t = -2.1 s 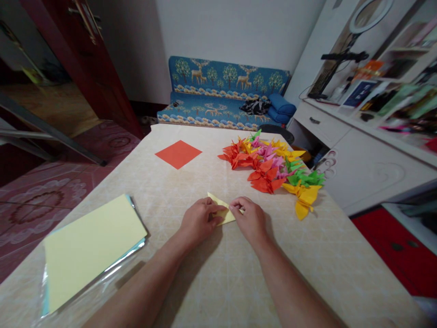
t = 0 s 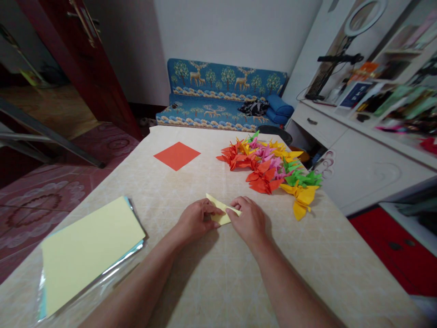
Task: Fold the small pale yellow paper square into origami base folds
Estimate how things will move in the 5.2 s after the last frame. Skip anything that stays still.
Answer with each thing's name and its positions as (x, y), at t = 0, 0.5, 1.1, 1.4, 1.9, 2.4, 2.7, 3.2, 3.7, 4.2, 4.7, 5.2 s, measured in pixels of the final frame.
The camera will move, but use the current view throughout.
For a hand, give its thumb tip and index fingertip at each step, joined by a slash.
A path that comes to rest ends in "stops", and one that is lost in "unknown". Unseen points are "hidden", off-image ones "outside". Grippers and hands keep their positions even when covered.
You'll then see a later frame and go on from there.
small pale yellow folded origami paper: (222, 210) (223, 210) (223, 211) (223, 211) (223, 211) (224, 213) (224, 213) (224, 213) (224, 213) (224, 213) (228, 202) (228, 200)
left hand: (217, 224)/(224, 214) (218, 224)/(224, 215) (218, 224)/(223, 215) (217, 225)/(223, 216) (217, 225)/(223, 216) (218, 226)/(222, 217) (219, 225)/(222, 218) (219, 225)/(222, 218) (219, 223)/(222, 218) (220, 225)/(222, 218) (217, 207)/(213, 194) (222, 208)/(221, 218)
right hand: (231, 209)/(233, 208) (231, 211)/(230, 201) (229, 210)/(230, 208) (231, 209)/(231, 210) (229, 210)/(232, 209) (231, 209)/(231, 206) (231, 209)/(231, 209) (231, 209)/(230, 209) (231, 209)/(230, 209) (231, 209)/(230, 209) (236, 201)/(236, 199) (228, 206)/(234, 191)

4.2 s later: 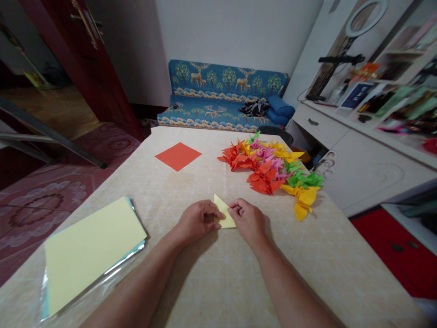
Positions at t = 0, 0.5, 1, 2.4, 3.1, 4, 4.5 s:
small pale yellow folded origami paper: (225, 213) (229, 203) (229, 200) (221, 193) (232, 226) (223, 209) (225, 217)
left hand: (221, 225)/(224, 218) (218, 207)/(214, 194) (223, 208)/(222, 219) (216, 200)/(212, 205) (225, 216)/(220, 222) (214, 201)/(210, 214) (218, 203)/(214, 216)
right hand: (232, 209)/(231, 210) (237, 202)/(237, 199) (229, 207)/(235, 192) (225, 208)/(233, 216) (227, 209)/(229, 204) (238, 202)/(234, 202) (238, 203)/(236, 210)

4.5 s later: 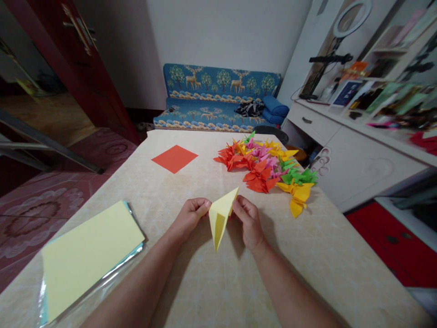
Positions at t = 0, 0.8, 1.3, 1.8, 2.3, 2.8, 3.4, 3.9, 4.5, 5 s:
small pale yellow folded origami paper: (221, 216) (222, 213) (229, 213) (235, 213) (233, 217) (232, 215) (233, 215) (229, 211) (223, 199) (221, 204)
left hand: (214, 203)/(211, 216) (213, 202)/(209, 213) (218, 206)/(218, 216) (222, 209)/(225, 216) (221, 207)/(223, 207) (221, 207)/(223, 209) (223, 219)/(234, 210) (219, 218)/(224, 217) (218, 207)/(214, 209) (224, 217)/(219, 212)
right hand: (233, 202)/(232, 209) (229, 205)/(228, 204) (223, 211)/(226, 199) (232, 201)/(230, 194) (231, 203)/(230, 200) (224, 206)/(226, 210) (228, 212)/(229, 213) (230, 206)/(230, 211) (236, 201)/(235, 187) (228, 210)/(229, 209)

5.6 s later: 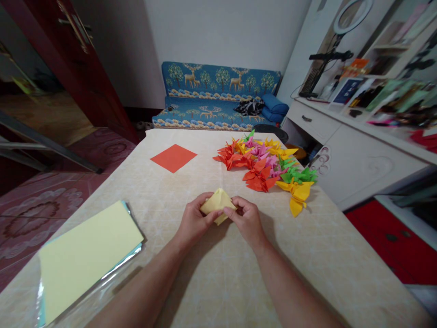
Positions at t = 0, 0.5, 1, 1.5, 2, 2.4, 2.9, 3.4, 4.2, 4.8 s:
small pale yellow folded origami paper: (219, 205) (221, 208) (225, 214) (220, 213) (218, 201) (217, 203) (218, 204) (224, 212) (228, 192) (229, 194)
left hand: (224, 211)/(219, 198) (223, 209)/(223, 207) (224, 209)/(220, 218) (225, 213)/(221, 219) (221, 205)/(221, 203) (221, 204)/(220, 203) (220, 205)/(219, 206) (224, 212)/(224, 211) (225, 208)/(226, 209) (225, 207)/(222, 219)
right hand: (227, 209)/(231, 213) (229, 204)/(228, 204) (232, 202)/(231, 206) (229, 203)/(229, 205) (227, 203)/(227, 206) (223, 206)/(225, 210) (222, 207)/(224, 208) (237, 197)/(237, 214) (236, 198)/(235, 207) (222, 206)/(225, 212)

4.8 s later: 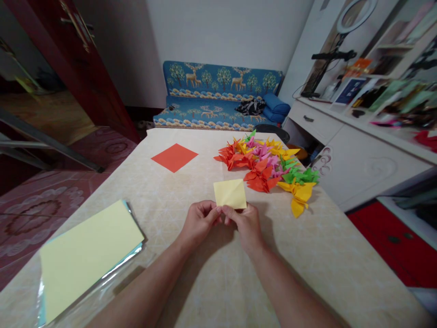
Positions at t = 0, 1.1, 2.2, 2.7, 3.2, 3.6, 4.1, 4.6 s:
small pale yellow folded origami paper: (230, 194) (220, 184) (221, 189) (223, 186) (220, 186) (224, 189) (225, 194) (225, 189)
left hand: (226, 207)/(223, 219) (225, 203)/(225, 220) (205, 194)/(206, 199) (223, 202)/(223, 206) (222, 201)/(222, 209) (224, 203)/(226, 207) (226, 205)/(227, 209) (226, 207)/(226, 219)
right hand: (223, 206)/(226, 213) (225, 200)/(225, 210) (227, 206)/(226, 217) (228, 203)/(225, 212) (222, 206)/(222, 216) (218, 206)/(222, 219) (236, 198)/(238, 211) (224, 203)/(228, 210)

